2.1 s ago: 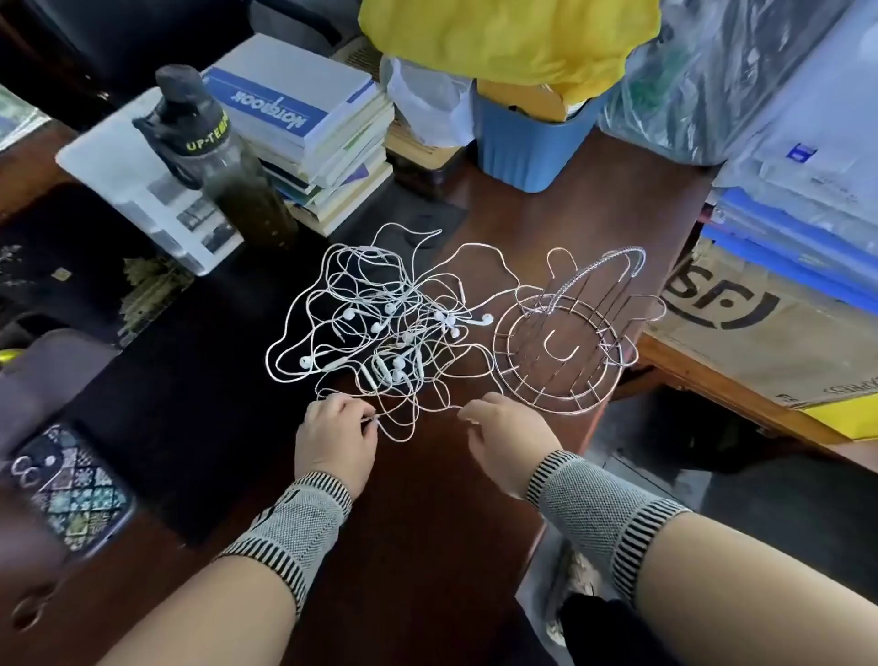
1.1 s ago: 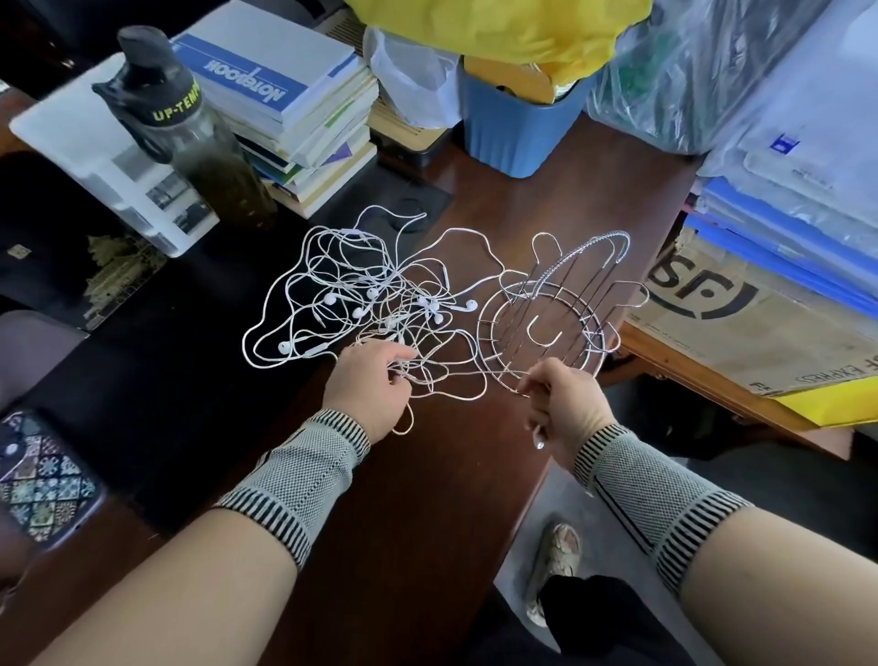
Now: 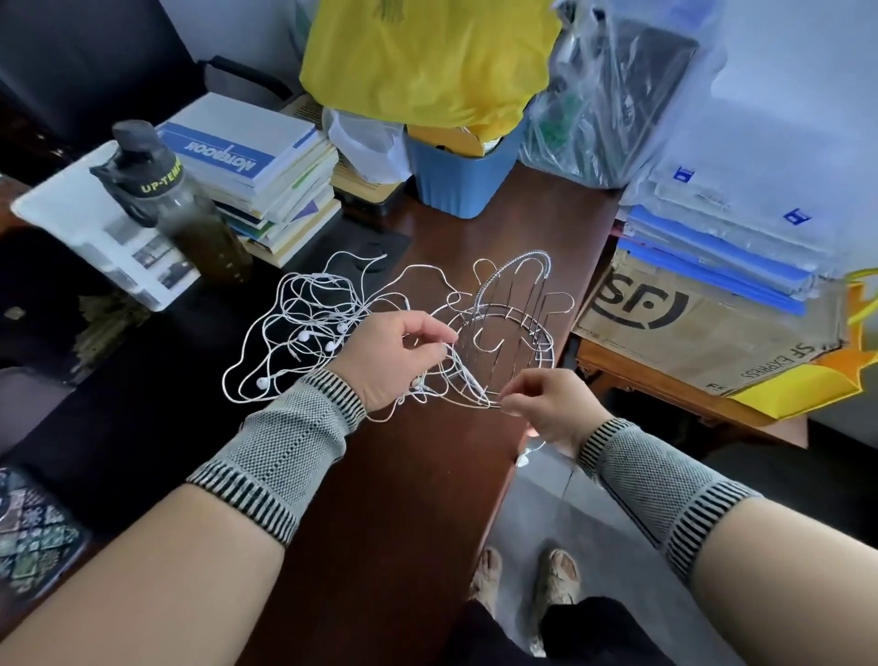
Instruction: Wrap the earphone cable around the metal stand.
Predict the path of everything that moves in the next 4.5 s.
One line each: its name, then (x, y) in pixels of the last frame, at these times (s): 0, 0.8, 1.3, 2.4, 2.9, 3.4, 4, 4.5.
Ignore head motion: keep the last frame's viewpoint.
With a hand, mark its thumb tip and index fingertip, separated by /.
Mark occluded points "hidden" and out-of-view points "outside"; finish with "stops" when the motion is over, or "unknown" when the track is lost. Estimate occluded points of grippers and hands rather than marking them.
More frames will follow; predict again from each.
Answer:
white wired earphones: (475, 384) (480, 376) (477, 359) (499, 290) (498, 280) (464, 335) (519, 397) (506, 313)
left hand: (443, 346)/(455, 341) (441, 336)/(444, 342) (441, 309)/(440, 310) (453, 274)/(451, 284) (422, 252)/(420, 272) (423, 336)/(426, 338) (504, 346)/(522, 339) (414, 315)/(411, 341)
right hand: (501, 402)/(499, 408) (524, 404)/(507, 374) (491, 376)/(491, 385) (537, 306)/(543, 314) (544, 307)/(545, 331) (499, 284)/(496, 294) (481, 329)/(497, 358) (567, 310)/(566, 314)

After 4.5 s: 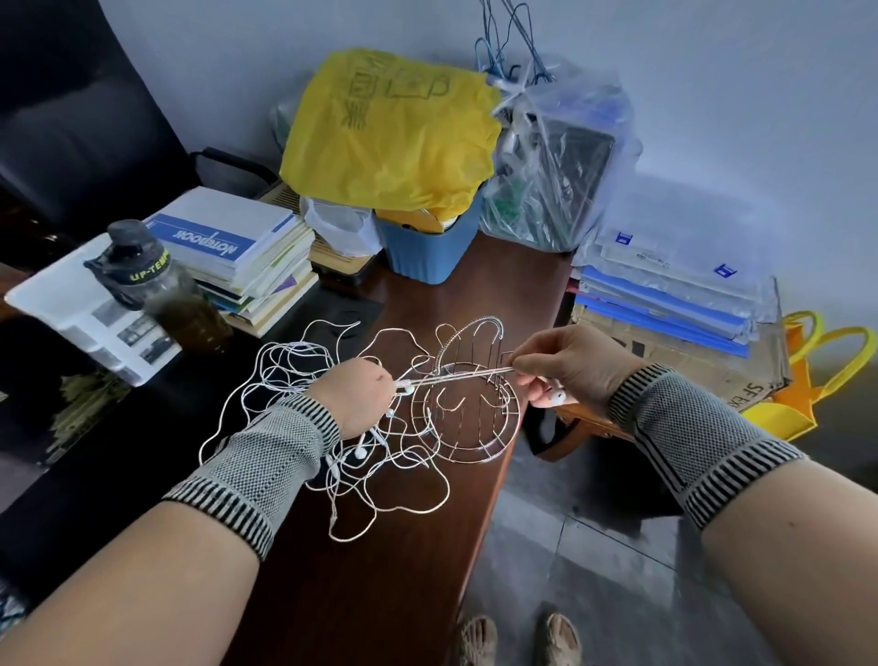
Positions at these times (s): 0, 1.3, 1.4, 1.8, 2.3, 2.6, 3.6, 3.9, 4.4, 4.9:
white wired earphones: (460, 375) (465, 386) (475, 373) (484, 360) (474, 363) (468, 361) (460, 384) (480, 408) (472, 410) (504, 422)
left hand: (379, 380)/(375, 405) (454, 376)/(431, 400) (463, 361)/(448, 387) (479, 355)/(474, 369) (476, 357)/(468, 363) (480, 342)/(463, 362) (461, 406)/(440, 427) (417, 424)/(416, 448) (442, 438)/(441, 457) (352, 414)/(339, 428)
right hand: (512, 370)/(511, 374) (491, 372)/(486, 378) (501, 356)/(498, 362) (500, 364)/(495, 362) (466, 386)/(458, 351) (466, 375)/(459, 367) (454, 388)/(451, 405) (489, 397)/(488, 411) (439, 447)/(434, 444) (488, 471)/(491, 477)

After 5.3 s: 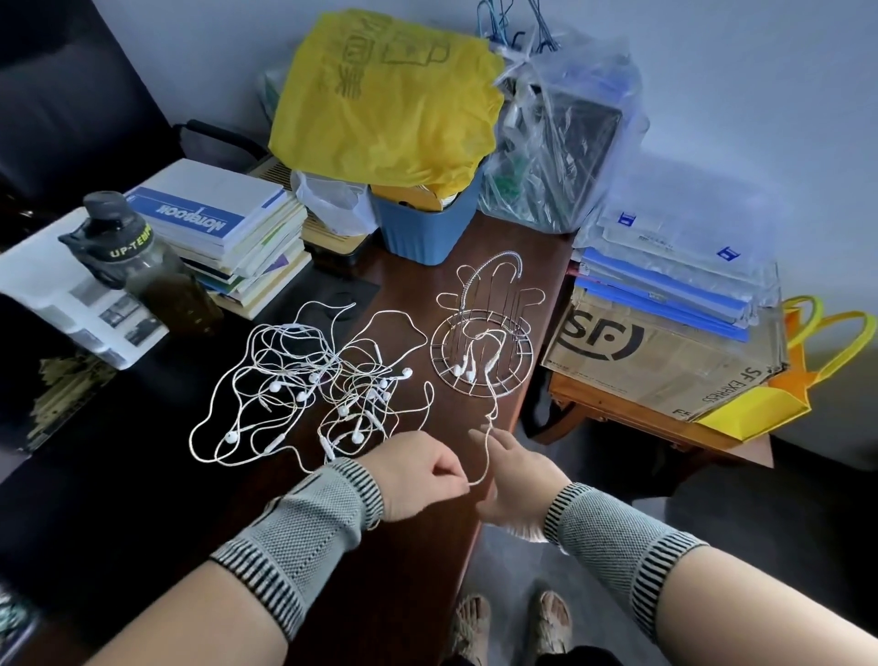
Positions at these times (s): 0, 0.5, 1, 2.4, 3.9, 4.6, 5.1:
white wired earphones: (490, 419) (486, 408) (574, 401) (508, 376) (519, 384) (485, 359) (477, 368)
left hand: (472, 480)/(468, 485) (472, 472)/(461, 483) (392, 418)/(379, 434) (461, 440)/(454, 448) (474, 350)/(469, 335) (479, 344)/(479, 345) (468, 355)/(470, 360)
right hand: (475, 502)/(468, 424) (463, 489)/(450, 448) (526, 487)/(540, 467) (448, 447)/(444, 435) (542, 424)/(551, 419) (502, 351)/(501, 359) (487, 385)/(479, 402)

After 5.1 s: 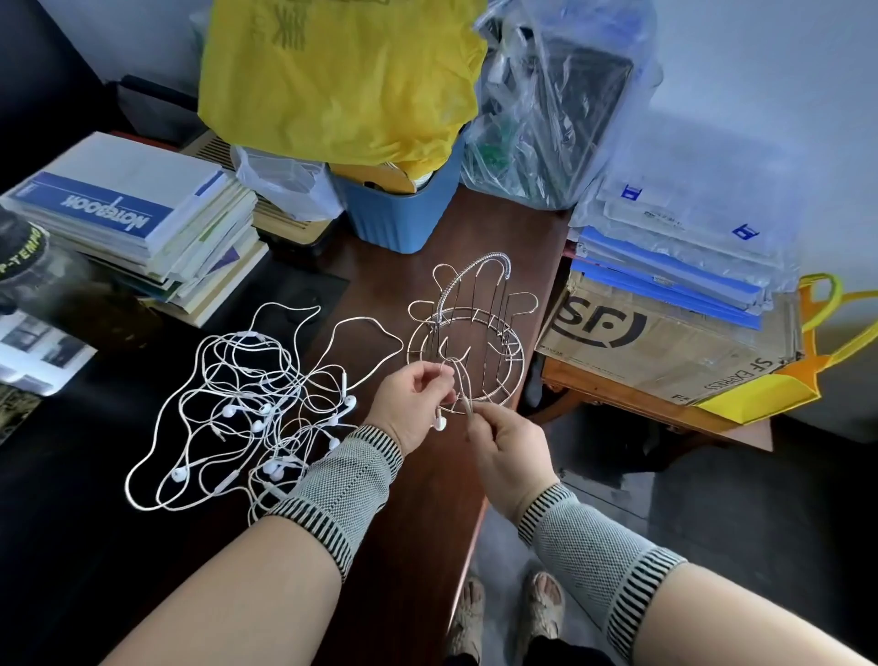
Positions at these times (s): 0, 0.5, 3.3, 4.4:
white wired earphones: (460, 391) (459, 403) (488, 369) (479, 392)
left hand: (449, 373)/(452, 380) (451, 365)/(473, 390) (466, 379)/(472, 399) (453, 387)/(474, 390)
right hand: (472, 414)/(462, 435) (426, 430)/(415, 440) (474, 376)/(495, 391) (487, 364)/(491, 387)

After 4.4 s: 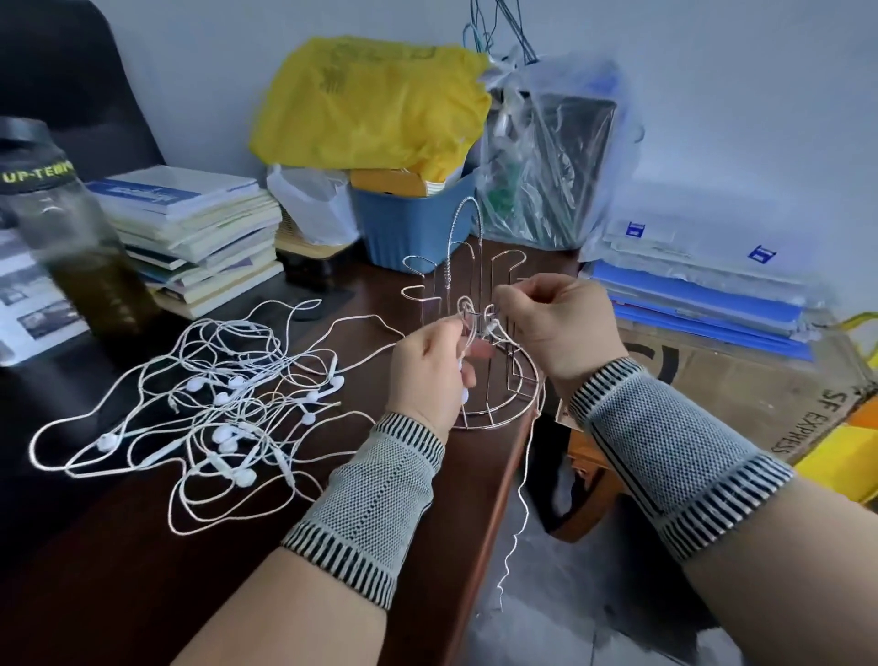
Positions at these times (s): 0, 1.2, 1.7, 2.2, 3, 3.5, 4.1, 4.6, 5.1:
white wired earphones: (487, 327) (485, 349) (501, 331) (482, 351) (488, 311) (476, 309) (477, 308) (482, 314) (481, 321)
left hand: (456, 322)/(482, 333) (456, 312)/(463, 301) (448, 319)/(462, 303) (463, 315)/(462, 305) (469, 316)/(478, 321) (454, 338)/(473, 341) (471, 328)/(484, 328) (463, 343)/(481, 323) (467, 343)/(484, 331)
right hand: (496, 286)/(501, 312) (496, 362)/(498, 381) (530, 338)/(526, 357) (494, 357)/(484, 375) (485, 242)/(505, 286) (453, 330)/(443, 366) (452, 321)/(456, 349) (465, 339)/(476, 359) (475, 352)/(481, 394)

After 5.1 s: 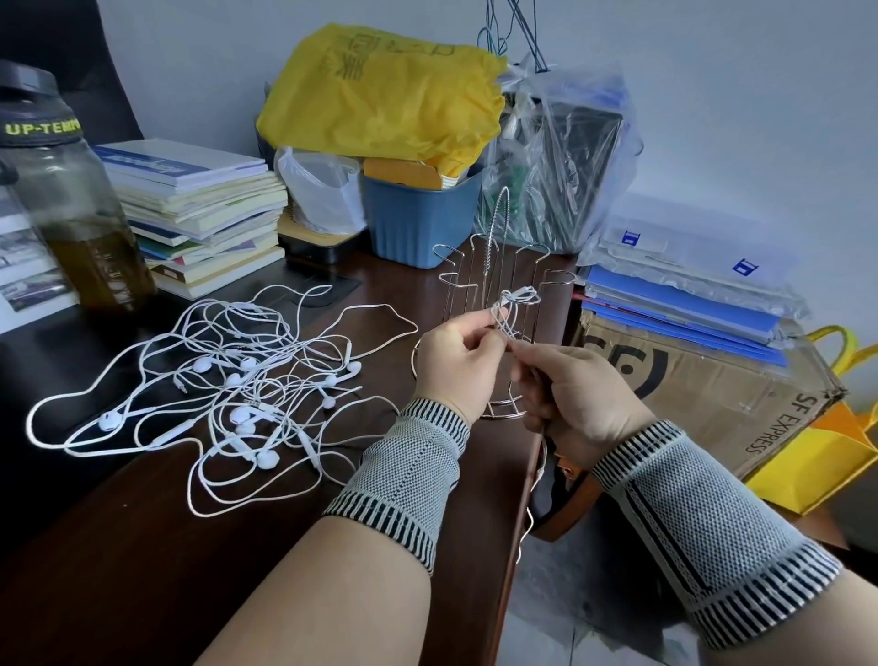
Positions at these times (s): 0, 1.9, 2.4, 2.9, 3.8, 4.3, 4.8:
white wired earphones: (513, 309) (519, 305) (516, 308) (545, 489) (514, 308) stops
left hand: (496, 331)/(511, 320) (494, 315)/(505, 327) (493, 315)/(504, 328) (478, 337)/(487, 333) (493, 311)/(509, 340) (502, 310)/(511, 323) (504, 309)/(509, 324)

